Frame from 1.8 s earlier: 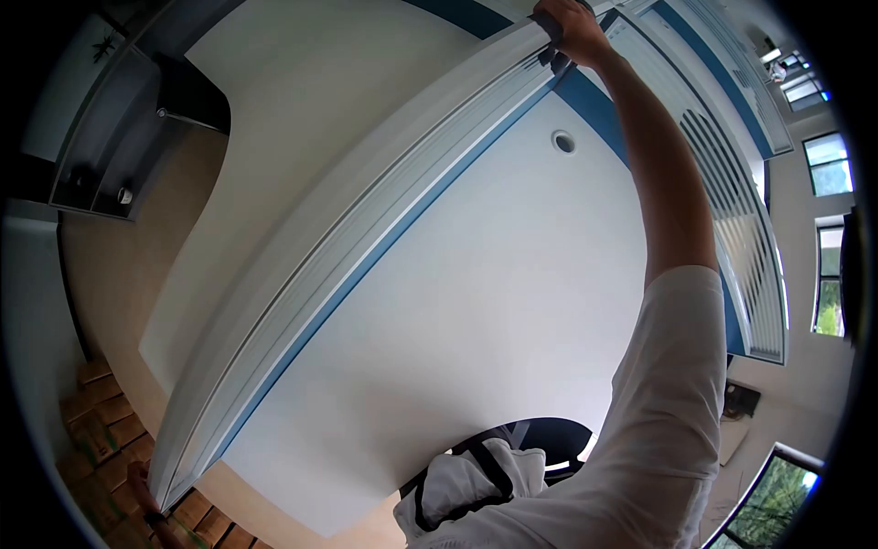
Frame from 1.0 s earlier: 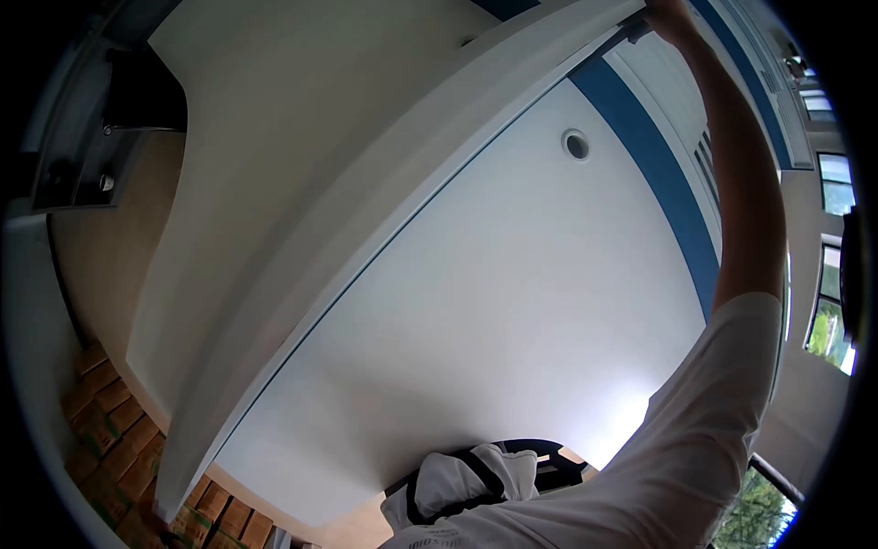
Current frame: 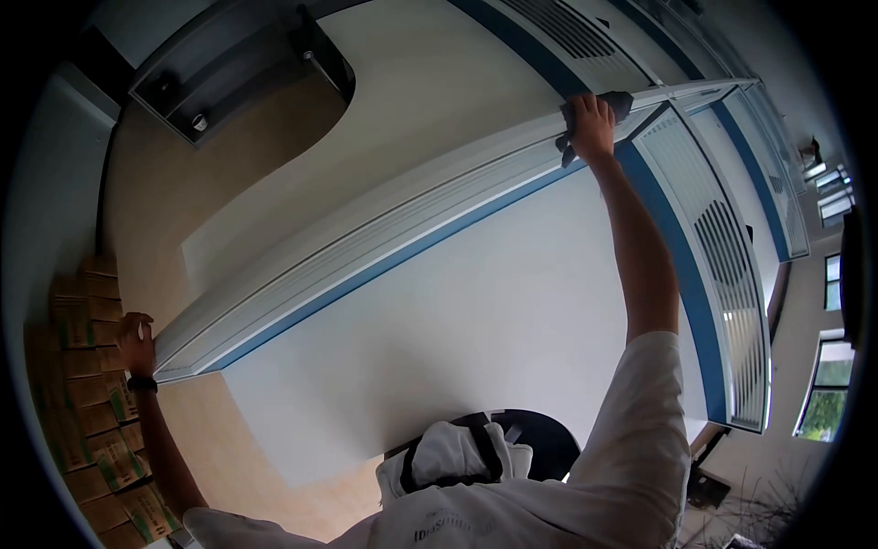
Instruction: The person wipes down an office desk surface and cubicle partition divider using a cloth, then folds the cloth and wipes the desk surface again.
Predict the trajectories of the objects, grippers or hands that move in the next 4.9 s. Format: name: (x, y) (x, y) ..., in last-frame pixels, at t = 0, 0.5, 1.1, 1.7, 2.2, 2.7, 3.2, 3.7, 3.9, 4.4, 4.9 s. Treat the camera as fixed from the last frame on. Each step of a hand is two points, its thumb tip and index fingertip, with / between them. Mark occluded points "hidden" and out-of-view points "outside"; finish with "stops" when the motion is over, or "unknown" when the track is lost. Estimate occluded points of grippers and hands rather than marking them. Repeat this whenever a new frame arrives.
dark gray cloth: (587, 118) (366, 222) (339, 243) (338, 247) (339, 245) (334, 250) (342, 246) (305, 290) (302, 304) (215, 374) (176, 403)
left hand: (144, 322)/(146, 325) (188, 438)/(177, 431) unknown
right hand: (575, 121)/(568, 100) (348, 243)/(330, 215) (326, 257)/(307, 221) (322, 259)/(307, 226) (325, 255)/(308, 222) (322, 257)/(304, 226) (330, 246)/(311, 215) (306, 291)/(290, 264) (298, 294)/(298, 274) (206, 357)/(196, 355) (165, 388)/(161, 388)

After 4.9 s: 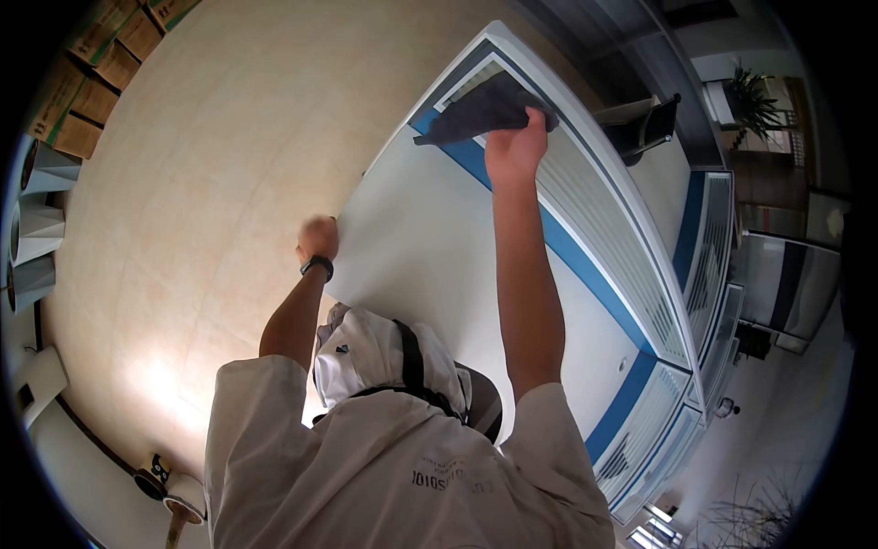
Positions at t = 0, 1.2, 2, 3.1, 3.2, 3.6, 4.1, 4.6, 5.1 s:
dark gray cloth: (487, 110) (443, 154) (439, 143) (434, 150) (437, 150) (453, 158) (435, 148) (449, 149) (480, 174)
right hand: (527, 102)/(520, 91) (479, 152)/(475, 139) (447, 121)/(450, 115) (450, 140)/(448, 122) (453, 144)/(450, 126) (473, 165)/(475, 143) (440, 141)/(446, 120) (457, 148)/(463, 132) (497, 190)/(506, 171)

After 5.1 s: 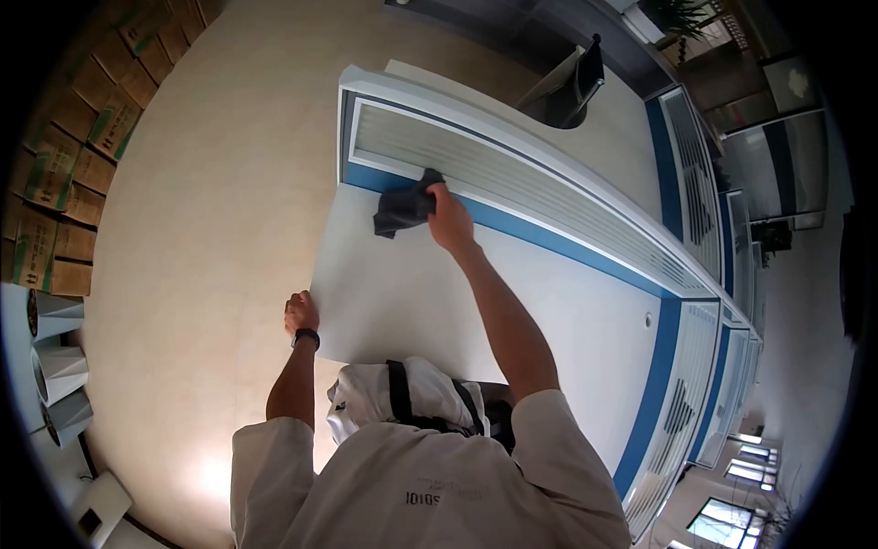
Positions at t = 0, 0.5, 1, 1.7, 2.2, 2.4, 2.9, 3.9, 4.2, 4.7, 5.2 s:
dark gray cloth: (407, 205) (440, 216) (419, 200) (423, 207) (488, 235) (495, 239) (456, 201) (495, 237) (507, 242) (492, 230) (490, 230)
right hand: (429, 212)/(431, 191) (464, 225)/(467, 205) (420, 214)/(423, 194) (429, 217)/(431, 198) (510, 242)/(518, 226) (514, 242)/(523, 227) (450, 222)/(456, 206) (520, 245)/(528, 231) (536, 250)/(545, 236) (495, 232)/(502, 219) (495, 235)/(502, 222)

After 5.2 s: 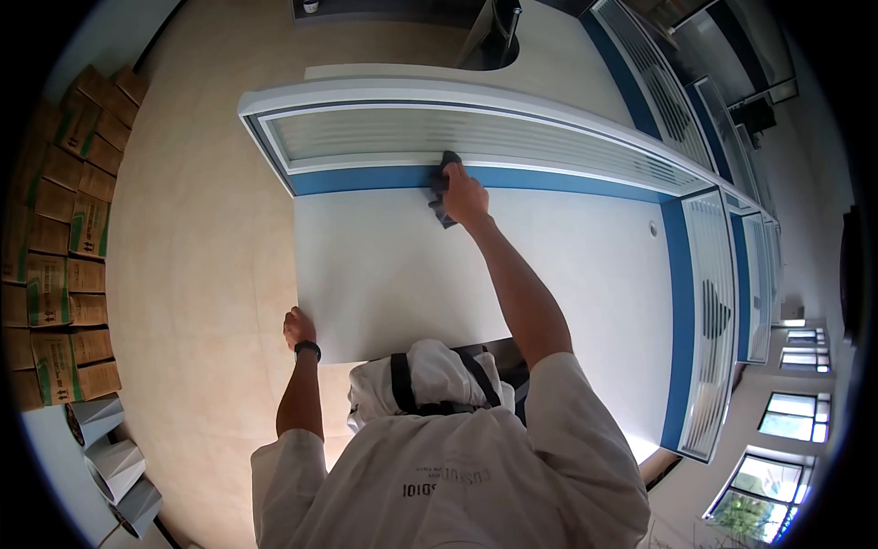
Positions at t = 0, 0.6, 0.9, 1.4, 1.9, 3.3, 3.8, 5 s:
dark gray cloth: (440, 188) (494, 196) (491, 196) (479, 193) (494, 196) (507, 195) (524, 193) (590, 194)
right hand: (447, 191)/(448, 175) (518, 186)/(523, 176) (509, 183)/(516, 170) (486, 182)/(496, 169) (525, 181)/(533, 169) (534, 179)/(544, 170) (554, 176)/(560, 170) (613, 178)/(622, 178)

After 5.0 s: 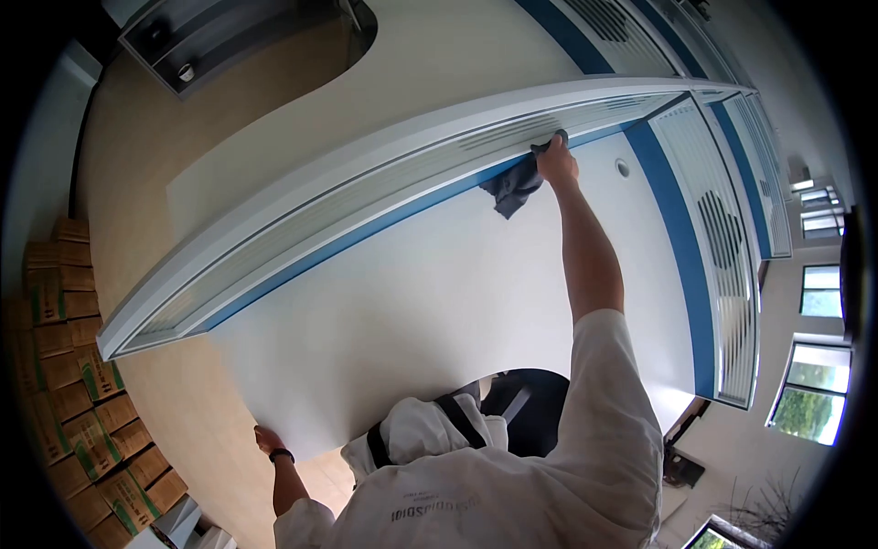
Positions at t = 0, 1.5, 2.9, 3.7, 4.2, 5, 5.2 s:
dark gray cloth: (517, 181) (436, 236) (518, 187) (619, 141) (626, 140) (610, 139) (607, 141)
left hand: (255, 423)/(262, 425) (262, 426)/(270, 424) (271, 412)/(269, 411) (537, 286)/(537, 283) (534, 287)/(535, 284) (517, 286)/(517, 283) (517, 290)/(518, 286)
right hand: (541, 149)/(555, 141) (430, 218)/(439, 202) (548, 159)/(548, 150) (639, 121)/(638, 120) (646, 118)/(649, 118) (628, 121)/(629, 119) (616, 126)/(617, 124)

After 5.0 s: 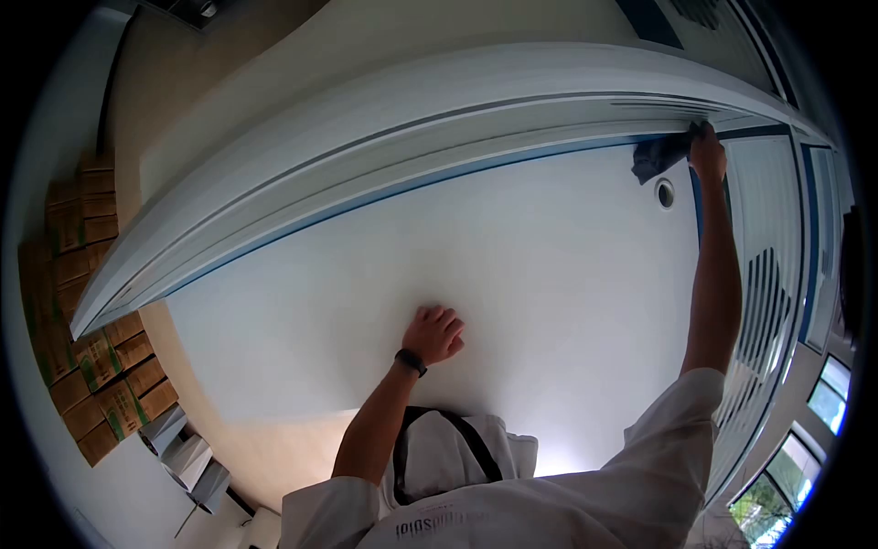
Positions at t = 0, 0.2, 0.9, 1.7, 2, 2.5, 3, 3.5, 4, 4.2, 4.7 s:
dark gray cloth: (663, 152) (653, 157) (485, 304) (298, 411) (246, 428) (224, 430) (235, 423) (225, 423) (204, 423) (203, 426) (186, 425)
left hand: (455, 330)/(454, 327) (451, 336)/(452, 333) (363, 386)/(365, 382) (275, 425)/(279, 420) (256, 433)/(247, 419) (235, 447)/(229, 438) (241, 439)/(236, 425) (227, 429)/(225, 422) (209, 428)/(208, 419) (225, 431)/(219, 415) (218, 416)/(209, 398)
right hand: (695, 134)/(697, 133) (672, 138)/(674, 136) (532, 334)/(528, 305) (329, 438)/(321, 395) (253, 446)/(250, 412) (232, 445)/(229, 423) (235, 432)/(235, 413) (226, 428)/(222, 416) (209, 430)/(200, 427) (193, 434)/(185, 431) (167, 453)/(157, 456)

